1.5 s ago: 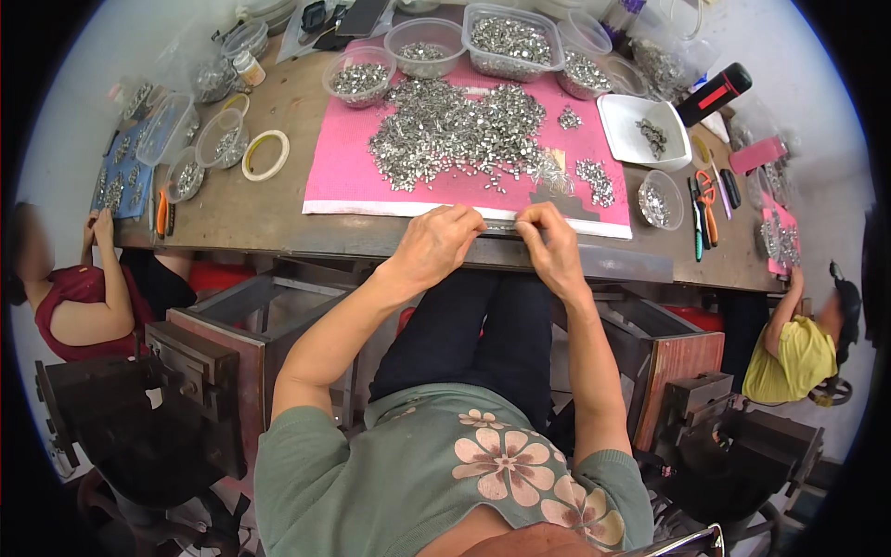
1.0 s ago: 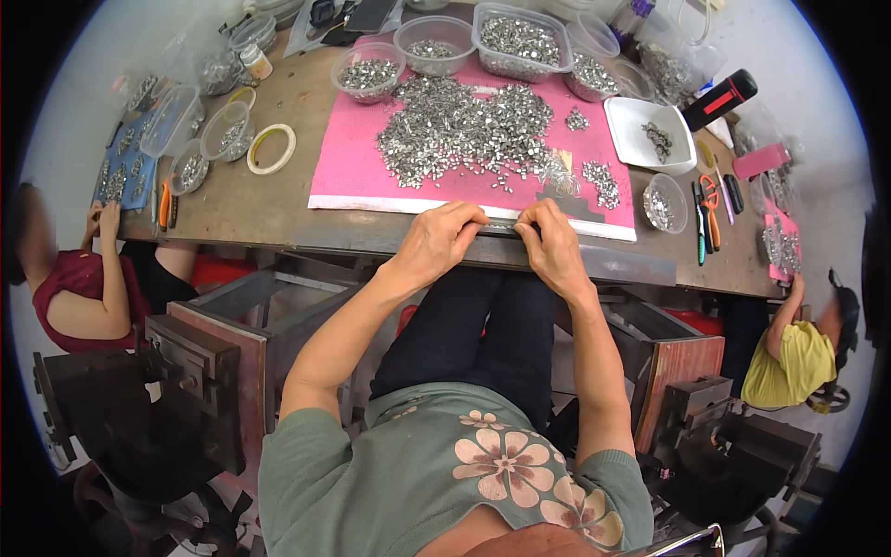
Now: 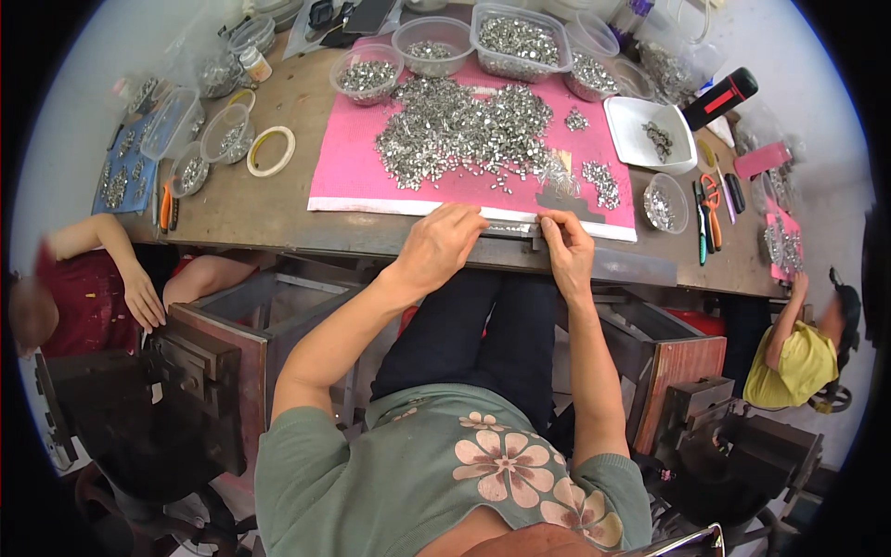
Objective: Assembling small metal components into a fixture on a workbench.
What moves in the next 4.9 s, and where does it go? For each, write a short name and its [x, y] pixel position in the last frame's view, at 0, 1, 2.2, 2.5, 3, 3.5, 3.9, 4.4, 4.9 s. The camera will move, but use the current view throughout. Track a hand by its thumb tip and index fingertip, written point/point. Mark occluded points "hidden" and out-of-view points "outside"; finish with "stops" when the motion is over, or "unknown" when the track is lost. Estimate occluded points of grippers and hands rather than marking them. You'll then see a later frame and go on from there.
left hand: [477, 234]/[481, 225] [405, 115]/[402, 113] [448, 184]/[445, 181] [463, 202]/[460, 199] [489, 226]/[487, 221] [486, 234]/[481, 229] [438, 158]/[431, 128] [421, 122]/[418, 116] [414, 111]/[411, 107]
right hand: [543, 222]/[541, 219] [547, 137]/[548, 135] [524, 225]/[527, 223] [564, 172]/[566, 172] [570, 201]/[570, 194] [567, 214]/[566, 208] [562, 206]/[569, 203] stops

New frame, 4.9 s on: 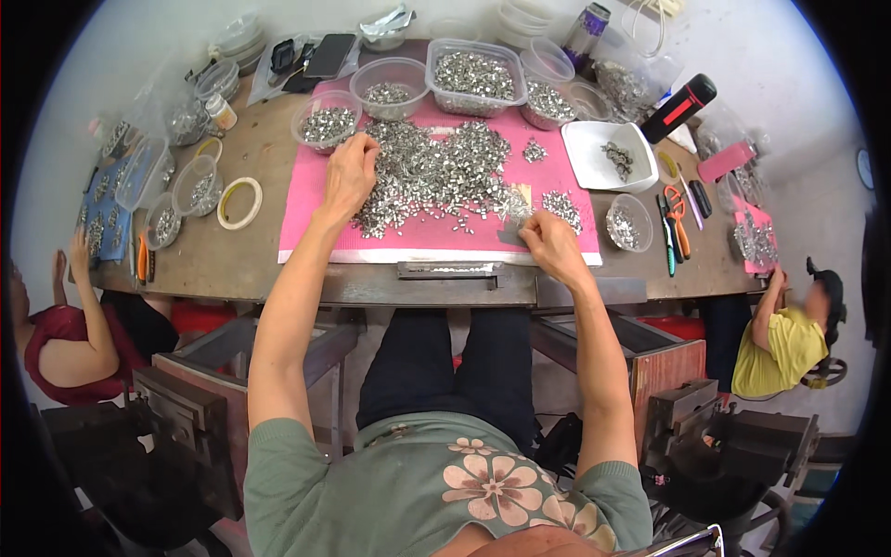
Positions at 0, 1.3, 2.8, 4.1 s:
left hand: [375, 152]/[372, 148] [396, 182]/[399, 178] [458, 268]/[463, 262] [450, 267]/[452, 261]
right hand: [522, 234]/[531, 235] [484, 266]/[487, 263] [510, 259]/[508, 250] [420, 179]/[421, 179]

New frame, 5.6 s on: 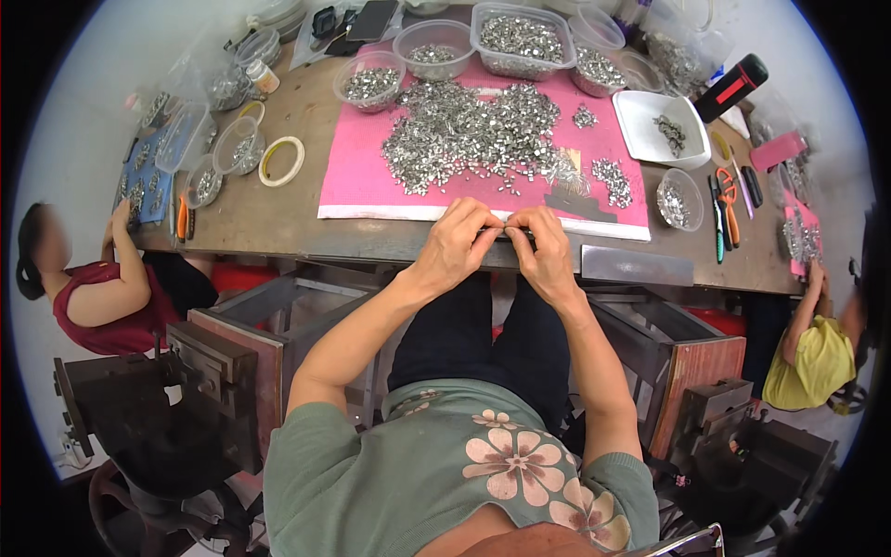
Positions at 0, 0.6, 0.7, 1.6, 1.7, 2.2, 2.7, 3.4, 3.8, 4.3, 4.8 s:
long dark metal fixture: [501, 233] [501, 233] [501, 233] [501, 233] [501, 233] [479, 228] [481, 232] [710, 355] [727, 416] [723, 423] [725, 428]
left hand: [494, 230]/[494, 222] [500, 238]/[497, 230] [500, 240]/[499, 229] [495, 243]/[500, 213] [495, 243]/[499, 213] [495, 239]/[488, 203] [473, 247]/[459, 205] [676, 322]/[696, 301] [722, 383]/[739, 379] [716, 413]/[728, 397] [682, 443]/[723, 407]
right hand: [512, 230]/[517, 225] [499, 157]/[495, 152] [484, 142]/[482, 134] [515, 173]/[508, 167] [526, 206]/[515, 195] [521, 239]/[500, 196] [550, 260]/[558, 209] [676, 395]/[697, 386] [684, 433]/[692, 447] [703, 522]/[709, 533] outside

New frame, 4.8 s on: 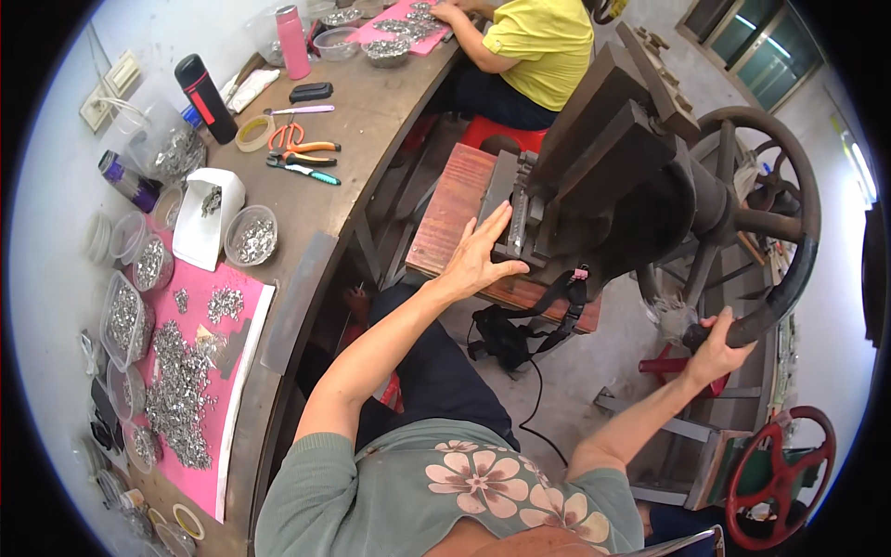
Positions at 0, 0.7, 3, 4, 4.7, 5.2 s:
long dark metal fixture: [518, 223] [535, 215] [511, 228] [268, 444] [256, 402] [256, 402]
left hand: [525, 273]/[507, 203] [535, 257]/[524, 195] [492, 234]/[491, 214] [272, 460]/[256, 462] [242, 429]/[228, 422] [250, 430]/[233, 430]
right hand: [732, 303]/[743, 308] [803, 205]/[801, 219] unknown

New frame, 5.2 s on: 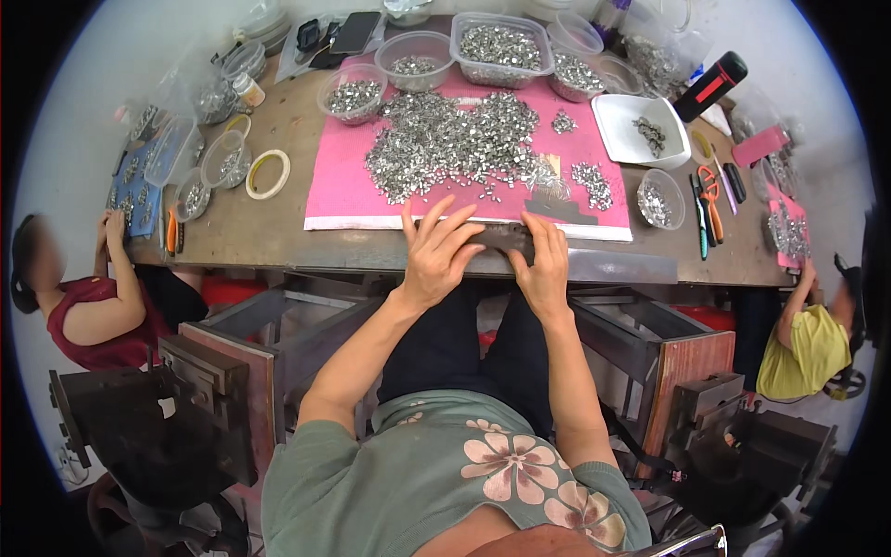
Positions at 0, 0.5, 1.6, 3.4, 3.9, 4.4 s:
long dark metal fixture: [493, 237] [469, 231] [480, 230] stops
left hand: [473, 245]/[472, 226] [400, 253]/[405, 243] [465, 247]/[450, 217] unknown
right hand: [507, 246]/[527, 213] [509, 247]/[525, 219] [512, 235]/[512, 231] unknown

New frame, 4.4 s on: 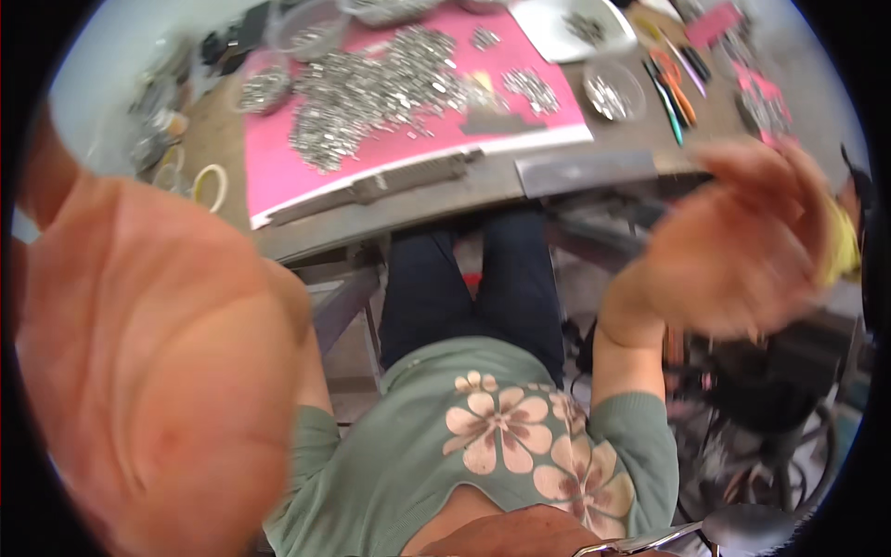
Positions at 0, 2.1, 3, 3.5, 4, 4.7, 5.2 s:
black strapped pouch: hidden [583, 337] [588, 325] [602, 337] [597, 347] stops
black cable: hidden [607, 400] [621, 383] [597, 417] [602, 395] [610, 388] [601, 397]
right hand: [780, 275]/[778, 153] [619, 377]/[612, 379] [632, 387]/[625, 386] [612, 385]/[608, 387] [602, 367]/[598, 373] [600, 388]/[598, 376] [596, 389]/[594, 385]

